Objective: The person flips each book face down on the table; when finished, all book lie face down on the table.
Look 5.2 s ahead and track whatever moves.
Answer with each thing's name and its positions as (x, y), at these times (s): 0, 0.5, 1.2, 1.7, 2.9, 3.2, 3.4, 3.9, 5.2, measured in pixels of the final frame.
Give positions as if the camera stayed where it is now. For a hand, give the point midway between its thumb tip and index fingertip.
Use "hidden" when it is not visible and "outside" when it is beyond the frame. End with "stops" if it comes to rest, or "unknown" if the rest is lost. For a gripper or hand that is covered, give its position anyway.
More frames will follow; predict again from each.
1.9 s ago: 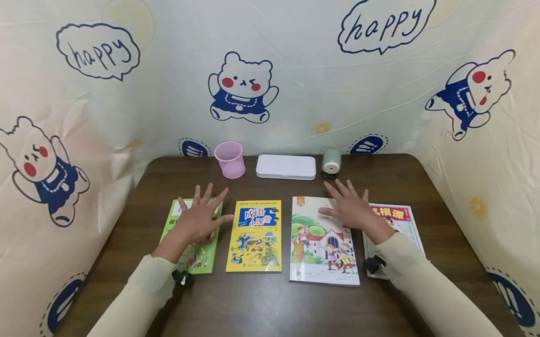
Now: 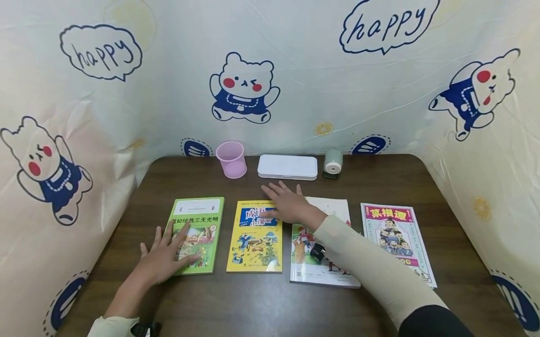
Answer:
green book: (192, 234) (192, 234) (192, 234) (192, 234) (187, 229) (187, 227) (187, 226) (187, 224) (195, 222)
left hand: (185, 238) (174, 247) (164, 256) (163, 254) (159, 242) (157, 240) (157, 238) (158, 236) (171, 239)

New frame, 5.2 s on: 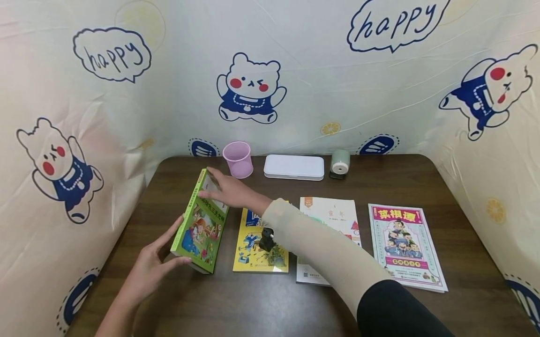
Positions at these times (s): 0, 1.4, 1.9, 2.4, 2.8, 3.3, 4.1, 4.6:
left hand: (179, 238) (194, 243) (204, 248) (210, 251) stops
right hand: (195, 179) (208, 184) (215, 191) (221, 200) (221, 203) (223, 205) (224, 206) unknown

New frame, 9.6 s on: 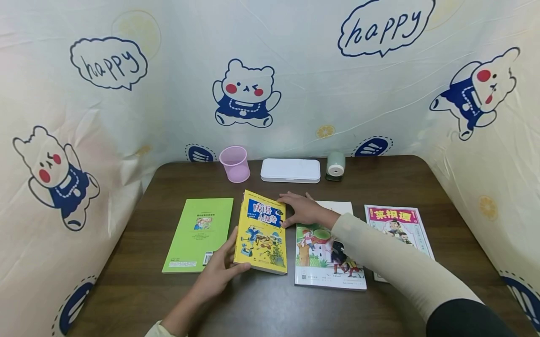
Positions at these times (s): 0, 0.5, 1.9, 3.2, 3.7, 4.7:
yellow book: (262, 231) (259, 229) (248, 224) (252, 223) (257, 225) (260, 232)
left hand: (237, 244) (237, 242) (233, 241) (249, 246) (257, 248) (256, 258)
right hand: (270, 213) (261, 209) (239, 188) (250, 191) (259, 197) (269, 207)

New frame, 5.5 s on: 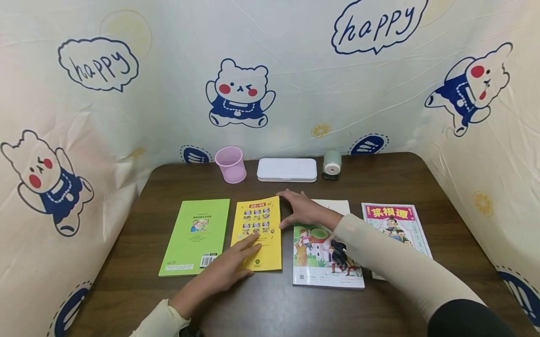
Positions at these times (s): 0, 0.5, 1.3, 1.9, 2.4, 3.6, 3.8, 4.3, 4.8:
right hand: (270, 210) (269, 210) (270, 212) (272, 211) (281, 210) (311, 210) (317, 210) (331, 210) (335, 211)

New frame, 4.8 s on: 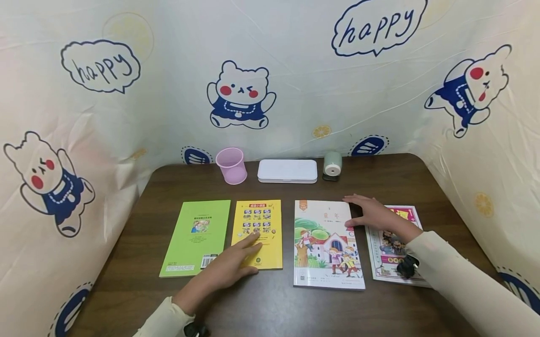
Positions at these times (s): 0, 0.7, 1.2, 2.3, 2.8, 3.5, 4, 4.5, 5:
white illustrated book: (327, 243) (327, 243) (327, 243) (327, 243) (327, 242) (328, 239) (327, 236) (322, 231) (317, 226)
left hand: (252, 257) (271, 253) (295, 261) unknown

